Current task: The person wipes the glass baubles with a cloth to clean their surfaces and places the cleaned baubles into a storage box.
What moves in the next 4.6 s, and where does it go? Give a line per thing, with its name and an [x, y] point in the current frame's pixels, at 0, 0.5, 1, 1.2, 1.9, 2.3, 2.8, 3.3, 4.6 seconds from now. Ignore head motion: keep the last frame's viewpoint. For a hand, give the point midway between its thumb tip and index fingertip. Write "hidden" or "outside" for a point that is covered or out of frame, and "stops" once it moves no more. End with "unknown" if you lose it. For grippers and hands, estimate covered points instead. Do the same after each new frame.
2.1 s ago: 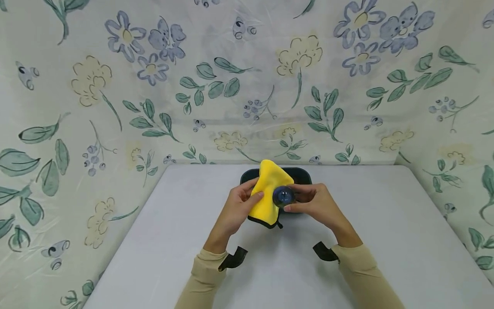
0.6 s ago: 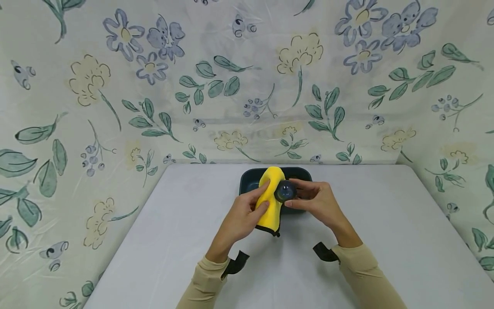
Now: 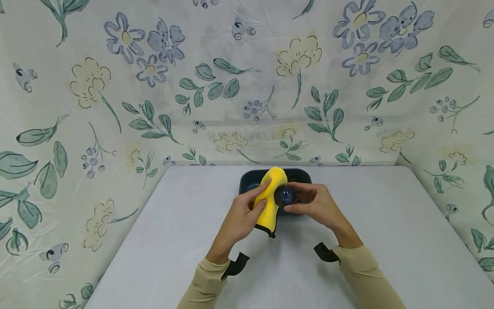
right hand: [273, 195] [269, 201] [269, 199] [270, 196] [274, 191] [274, 194] [274, 200] [270, 205] [273, 193]

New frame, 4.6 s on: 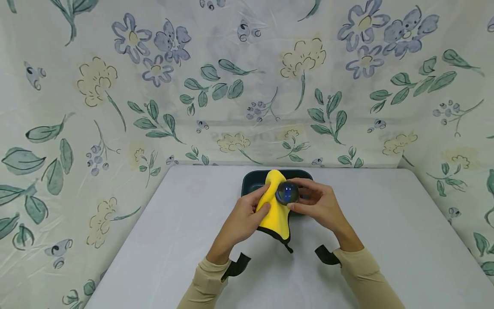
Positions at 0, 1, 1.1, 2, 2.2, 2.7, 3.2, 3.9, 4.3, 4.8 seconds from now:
blue glass bauble: [287, 193] [289, 196] [289, 198] [283, 203] [283, 202] [283, 199] [286, 194] [286, 195] [285, 199] [281, 204]
right hand: [276, 194] [277, 195] [276, 197] [272, 204] [272, 202] [273, 199] [275, 194] [275, 195] [273, 199] [269, 204]

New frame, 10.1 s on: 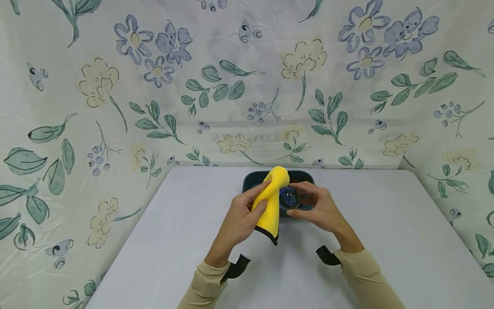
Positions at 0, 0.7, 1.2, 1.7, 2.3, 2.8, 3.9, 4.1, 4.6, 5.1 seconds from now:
blue glass bauble: [289, 198] [285, 205] [284, 203] [285, 198] [289, 194] [290, 195] [282, 208] [282, 208] [283, 203] [286, 198]
right hand: [275, 198] [271, 206] [271, 203] [274, 199] [277, 194] [277, 195] [269, 207] [269, 207] [271, 202] [276, 197]

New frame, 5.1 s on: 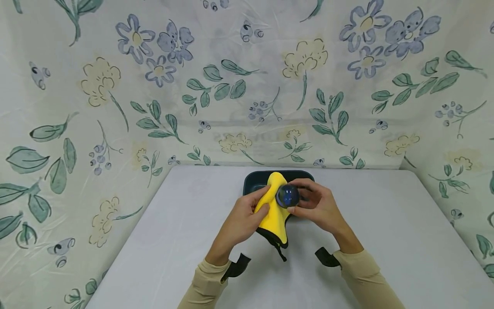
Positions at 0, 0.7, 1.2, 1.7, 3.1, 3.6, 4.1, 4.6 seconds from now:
right hand: [277, 196] [276, 196] [274, 201] [273, 206] [277, 198] [279, 196] [280, 198] [274, 205]

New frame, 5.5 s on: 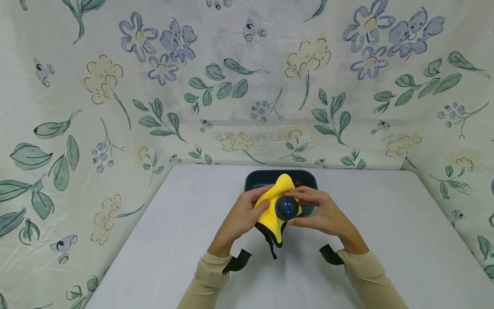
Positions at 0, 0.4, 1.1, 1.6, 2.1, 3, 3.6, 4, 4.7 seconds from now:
yellow cloth with black trim: [272, 209] [274, 213] [265, 231] [242, 240] [233, 245] [225, 247] stops
blue glass bauble: [286, 209] [289, 207] [286, 213] [291, 200] [286, 185] [272, 179] [268, 187] [267, 191] [266, 194]
left hand: [260, 192] [261, 194] [243, 214] [213, 227] [202, 236] [194, 243] stops
right hand: [274, 208] [278, 206] [275, 212] [280, 200] [276, 186] [262, 178] [257, 186] [255, 189] [254, 192]

